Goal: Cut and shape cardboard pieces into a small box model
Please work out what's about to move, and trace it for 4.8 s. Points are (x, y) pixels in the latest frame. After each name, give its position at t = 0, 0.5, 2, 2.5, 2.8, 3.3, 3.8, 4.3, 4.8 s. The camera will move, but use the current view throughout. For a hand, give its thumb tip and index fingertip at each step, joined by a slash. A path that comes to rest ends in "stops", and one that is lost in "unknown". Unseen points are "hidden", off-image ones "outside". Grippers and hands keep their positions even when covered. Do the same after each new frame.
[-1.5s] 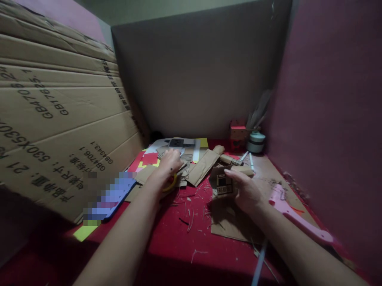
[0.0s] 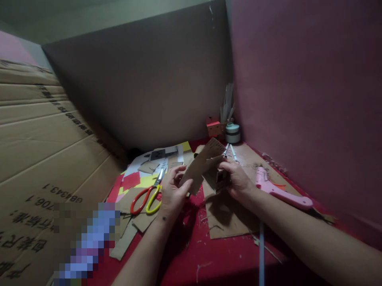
small printed cardboard box: (221, 176) (216, 188) (198, 180) (205, 189) (211, 195) (204, 200) stops
corrugated cardboard strip: (201, 164) (201, 182) (191, 196) (190, 201) (201, 211) (200, 223) stops
left hand: (193, 179)/(187, 168) (200, 193)/(205, 178) (201, 184)/(202, 177) (198, 193)/(202, 182) (203, 192)/(206, 190) (203, 194)/(202, 200) (202, 198)/(200, 201) (201, 200)/(201, 199) (199, 202)/(202, 199)
right hand: (217, 167)/(215, 162) (208, 174)/(206, 168) (197, 194)/(199, 161) (216, 198)/(195, 181) (215, 206)/(202, 184) (208, 209)/(200, 195) stops

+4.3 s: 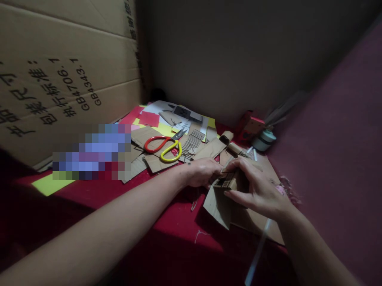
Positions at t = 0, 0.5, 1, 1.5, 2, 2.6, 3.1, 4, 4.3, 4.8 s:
small printed cardboard box: (226, 181) (226, 181) (229, 183) (230, 192) (225, 196) (191, 199) (186, 201) stops
corrugated cardboard strip: (218, 200) (219, 200) (223, 203) (229, 215) (221, 221) (182, 234) (178, 240) (177, 239) (180, 239) (176, 233)
left hand: (223, 179)/(225, 179) (221, 180)/(227, 179) (225, 186)/(233, 181) (226, 209)/(228, 191) (216, 203)/(219, 181) (177, 204)/(188, 191) (154, 244)/(175, 232) (155, 235)/(171, 221) (157, 232)/(170, 221) (153, 229)/(172, 215)
right hand: (228, 191)/(228, 173) (229, 188)/(228, 173) (229, 191)/(230, 176) (232, 201)/(227, 185) (229, 212)/(221, 194) (191, 216)/(186, 196) (187, 219)/(180, 197) (186, 219)/(181, 195) stops

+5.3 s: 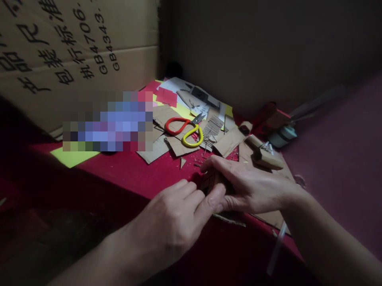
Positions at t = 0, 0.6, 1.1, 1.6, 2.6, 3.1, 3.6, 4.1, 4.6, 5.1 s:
small printed cardboard box: (214, 183) (217, 174) hidden hidden (207, 185) (219, 194) (235, 208) (242, 220) (247, 226) (231, 202)
corrugated cardboard strip: (221, 215) (228, 198) (232, 190) (224, 182) (220, 182) (236, 188) (249, 197) (260, 212) (264, 215) (252, 199)
left hand: (211, 212)/(226, 188) (205, 199)/(220, 176) (217, 211)/(233, 190) (232, 224)/(241, 205) (229, 218)/(235, 209) (216, 217)/(204, 161) (220, 225)/(217, 175) (229, 231)/(224, 184) (232, 236)/(227, 187) (247, 226)/(237, 170)
right hand: (215, 212)/(206, 176) (227, 185)/(202, 164) (222, 183)/(204, 167) (229, 156)/(217, 150) unknown

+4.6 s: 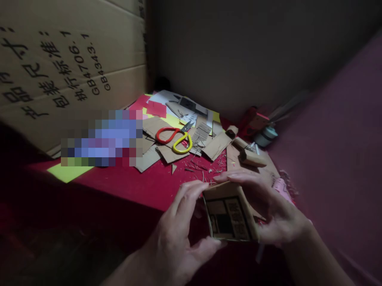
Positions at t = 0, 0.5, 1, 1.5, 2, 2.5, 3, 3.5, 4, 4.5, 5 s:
small printed cardboard box: (227, 217) (214, 198) hidden hidden hidden hidden hidden hidden hidden hidden hidden
corrugated cardboard strip: (241, 205) (231, 194) (216, 188) (217, 187) (223, 193) (218, 190) (221, 194) (223, 199) (223, 200) (222, 197) (214, 198)
left hand: (218, 228)/(210, 186) (229, 217)/(218, 170) (214, 196)/(203, 162) (205, 183)/(210, 175) (207, 183)/(216, 181) (202, 180)/(215, 179) (200, 182)/(215, 178) (196, 184)/(215, 185) (198, 183)/(216, 187) (209, 186)/(218, 187) (210, 190)/(215, 185)
right hand: (241, 237)/(231, 180) (235, 221)/(229, 156) (229, 221)/(234, 153) (242, 220)/(232, 160) (243, 223)/(237, 169) (231, 216)/(235, 166) (235, 224)/(239, 168) (239, 243)/(241, 174) (238, 237)/(235, 171) (234, 218)/(237, 174) (240, 245)/(241, 171)

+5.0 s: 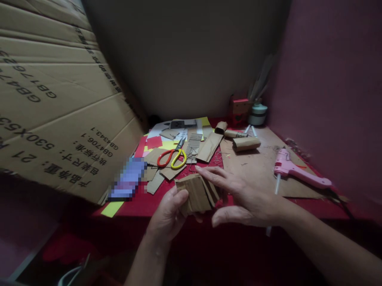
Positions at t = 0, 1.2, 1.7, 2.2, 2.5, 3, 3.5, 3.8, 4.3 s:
corrugated cardboard strip: (198, 194) (206, 141) (213, 135) (218, 139) (222, 139) (222, 141) (222, 142) (222, 142) (222, 146)
left hand: (189, 189)/(200, 184) (206, 158)/(196, 130) (211, 147)/(206, 126) (222, 151)/(212, 132) (222, 147)/(216, 134) (216, 144)/(216, 136) (218, 145)/(214, 135) (219, 146)/(218, 136) (213, 139)/(215, 133)
right hand: (212, 222)/(196, 170) (219, 160)/(213, 121) (222, 149)/(217, 124) (228, 131)/(224, 126) (231, 130)/(226, 127) (231, 132)/(226, 130) (230, 135)/(226, 126) (227, 140)/(235, 116) (226, 146)/(234, 119)

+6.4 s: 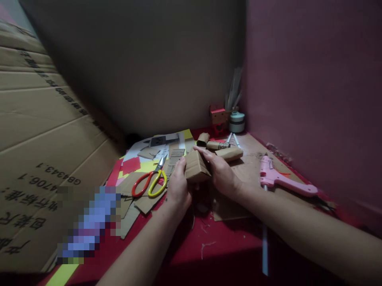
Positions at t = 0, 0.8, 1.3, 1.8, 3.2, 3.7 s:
corrugated cardboard strip: (196, 166) (192, 165) (187, 166) (187, 167) (191, 161) (193, 160)
right hand: (205, 153)/(192, 146) (193, 174)/(189, 148) (194, 180)/(190, 145) (193, 180)/(186, 150) (198, 160)/(191, 152) (199, 158)/(196, 157)

